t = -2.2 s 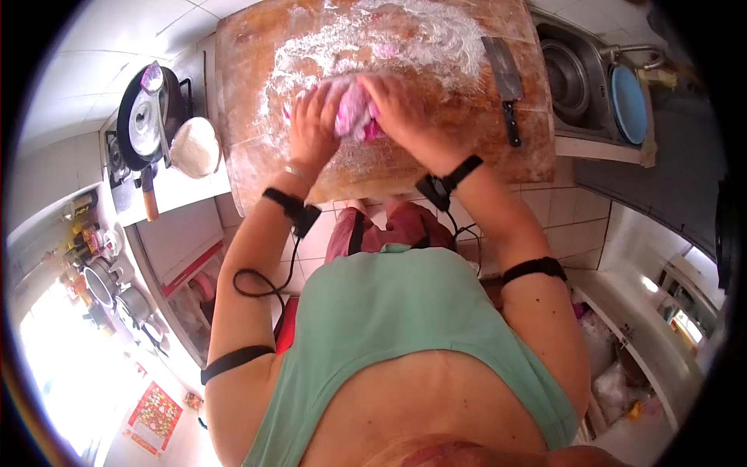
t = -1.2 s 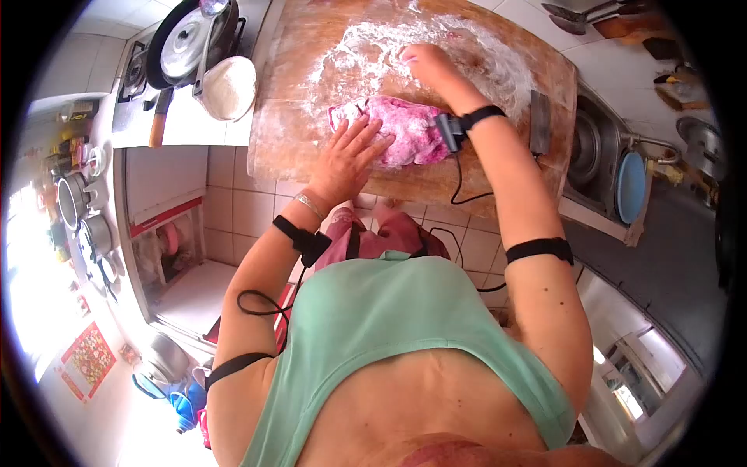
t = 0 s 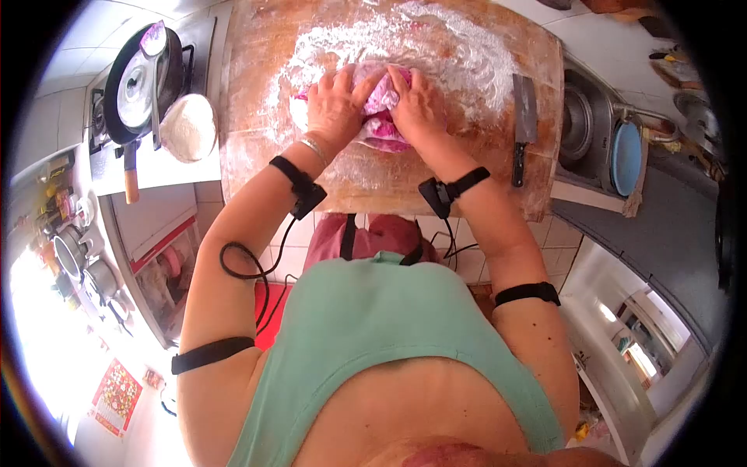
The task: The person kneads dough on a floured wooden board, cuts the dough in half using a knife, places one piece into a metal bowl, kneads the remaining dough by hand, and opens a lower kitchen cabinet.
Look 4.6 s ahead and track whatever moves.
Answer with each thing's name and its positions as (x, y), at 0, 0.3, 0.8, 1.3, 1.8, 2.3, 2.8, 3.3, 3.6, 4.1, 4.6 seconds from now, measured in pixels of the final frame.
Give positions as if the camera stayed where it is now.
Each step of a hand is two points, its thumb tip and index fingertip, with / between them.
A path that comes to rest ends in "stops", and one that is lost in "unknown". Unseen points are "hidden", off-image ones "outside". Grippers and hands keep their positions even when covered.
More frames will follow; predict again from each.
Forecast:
pink dough: (366, 107) (377, 111) (369, 122) (363, 118) (376, 108) (379, 136) (389, 90) (377, 83) (374, 59) (410, 55) (404, 55)
left hand: (363, 111)/(380, 69) (367, 94)/(385, 60) (363, 146)/(374, 114) (373, 90)/(372, 62) (372, 104)/(371, 78) (385, 169)/(385, 114) (380, 36)/(372, 7) (311, 108)/(305, 62) (334, 81)/(317, 56) (385, 40)/(384, 37) (350, 58)/(328, 18)
right hand: (395, 101)/(389, 70) (393, 92)/(398, 60) (382, 139)/(378, 108) (395, 123)/(393, 93) (379, 110)/(387, 79) (418, 169)/(427, 145) (416, 153)/(427, 148) (383, 108)/(391, 106) (389, 41)/(388, 37) (387, 155)/(379, 144) (462, 119)/(475, 104)

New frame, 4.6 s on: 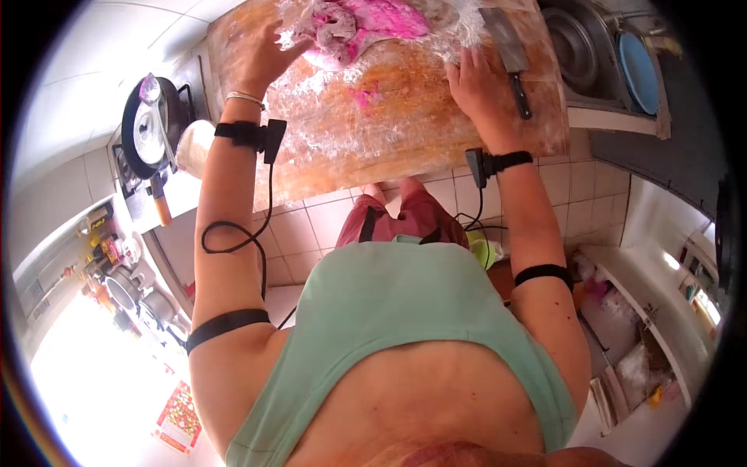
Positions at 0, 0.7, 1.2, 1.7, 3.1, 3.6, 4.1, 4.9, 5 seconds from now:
pink dough: (360, 27) (362, 33) (362, 36) (368, 71) (358, 99) (357, 60) (357, 110) (345, 113) (340, 117)
left hand: (311, 46)/(281, 22) (332, 21)/outside (332, 42)/(314, 18) (345, 102)/(325, 99) (365, 96)/(351, 62) (352, 34)/(339, 18) (366, 134)/(357, 102) (353, 102)/(345, 76) (348, 129)/(337, 102)
right hand: (440, 64)/(448, 47) (346, 132)/(346, 90) (423, 74)/(439, 51) (395, 14)/(409, 12) (356, 99)/(371, 76) (346, 29)/(355, 15) (351, 136)/(355, 98) (340, 110)/(343, 83) (341, 143)/(340, 108)

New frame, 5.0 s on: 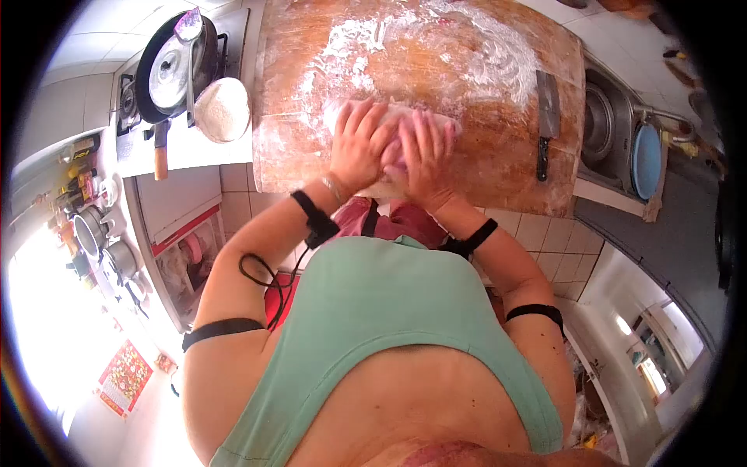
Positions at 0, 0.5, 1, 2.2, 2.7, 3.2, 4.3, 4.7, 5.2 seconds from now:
pink dough: (394, 132) (370, 80) (396, 137) (413, 92) (404, 127) (407, 95) (411, 122) (411, 90) (400, 134)
left hand: (396, 145)/(395, 116) (358, 38)/(349, 45) (395, 162)/(397, 127) (423, 50)/(408, 42) (399, 152)/(407, 119) (418, 45)/(404, 54) (410, 145)/(414, 110) (419, 47)/(408, 46) (397, 157)/(404, 126)
right hand: (388, 157)/(399, 124) (363, 50)/(374, 36) (393, 165)/(404, 135) (424, 54)/(434, 49) (394, 158)/(408, 125) (418, 64)/(425, 58) (406, 140)/(424, 110) (423, 50)/(428, 55) (398, 151)/(412, 121)

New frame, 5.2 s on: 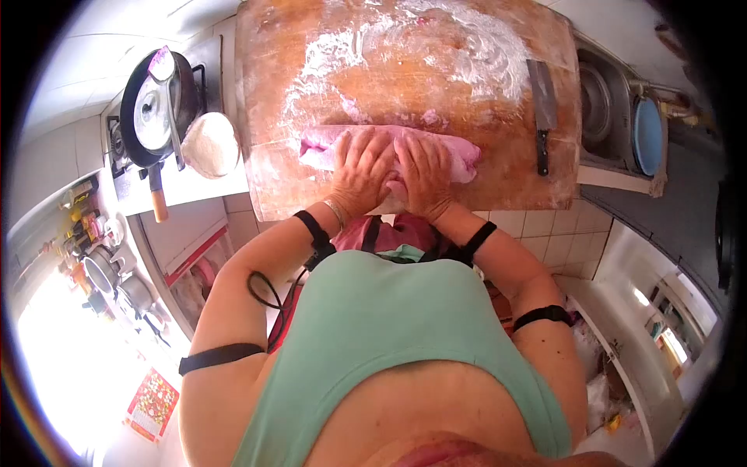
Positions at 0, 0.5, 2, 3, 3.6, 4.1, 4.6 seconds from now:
pink dough: (391, 152) (390, 114) (388, 120) (400, 90) (394, 104) (385, 149) (391, 119)
left hand: (391, 175)/(394, 143) (390, 62)/(376, 69) (389, 92)/(382, 83) (397, 48)/(384, 47) (354, 121)/(342, 122) (372, 62)/(383, 65) (388, 62)/(385, 45)
right hand: (391, 172)/(401, 138) (402, 71)/(410, 82) (391, 95)/(399, 81) (402, 42)/(411, 23) (433, 69)/(449, 68) (374, 159)/(385, 146) (388, 60)/(395, 44)

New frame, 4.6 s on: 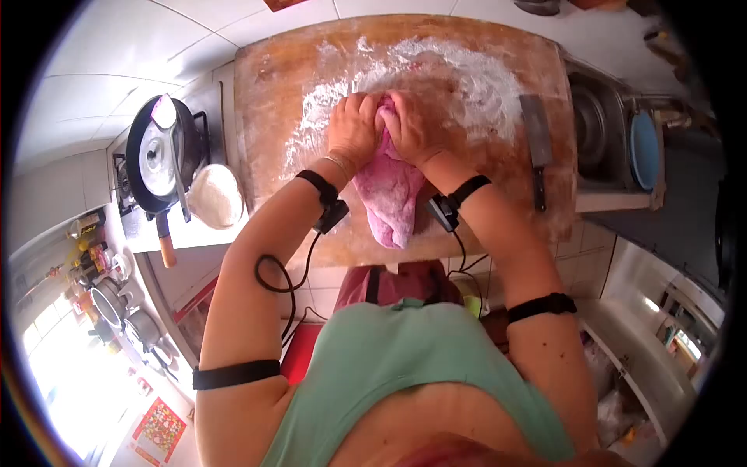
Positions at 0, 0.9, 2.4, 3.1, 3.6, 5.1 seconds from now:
pink dough: (388, 173) (388, 155) (400, 170) (405, 185) (392, 148) (398, 162)
left hand: (383, 114)/(379, 96) (372, 88)/(366, 88) (398, 188)/(397, 159) (404, 168)/(402, 148) (382, 84)/(370, 95) (402, 139)/(394, 115)
right hand: (383, 112)/(389, 95) (380, 96)/(385, 90) (389, 197)/(402, 154) (401, 172)/(413, 151) (386, 93)/(392, 91) (400, 149)/(409, 119)

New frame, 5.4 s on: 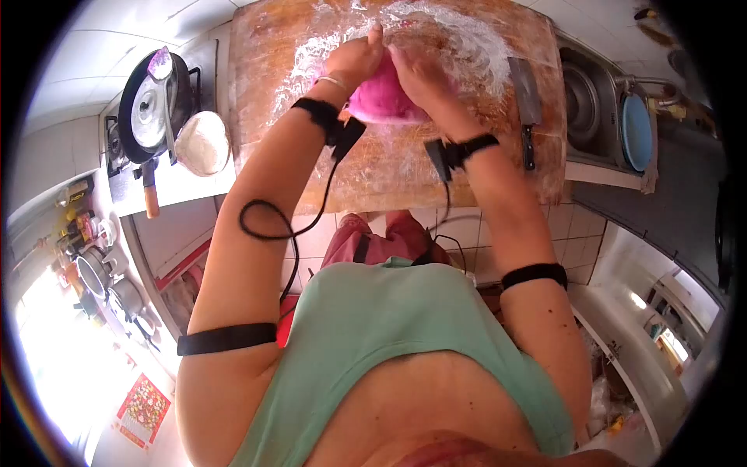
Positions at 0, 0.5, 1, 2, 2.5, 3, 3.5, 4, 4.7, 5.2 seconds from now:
pink dough: (383, 91) (389, 105) (380, 151) (368, 158) (364, 153) (379, 92) (377, 123) (383, 79) (389, 103) (395, 139)
left hand: (379, 34)/(374, 51) (393, 79)/(386, 66) (373, 185)/(372, 161) (365, 212)/(374, 176) (364, 196)/(370, 157) (386, 53)/(376, 46) (380, 130)/(381, 100) (369, 39)/(371, 43) (381, 75)/(378, 59) (383, 115)/(376, 95)
right hand: (390, 52)/(395, 61) (399, 80)/(405, 65) (464, 60)/(472, 44) (387, 84)/(386, 65) (389, 192)/(396, 157) (391, 47)/(397, 41) (378, 136)/(389, 108) (384, 41)/(389, 42) (380, 75)/(392, 65) (401, 129)/(407, 135)

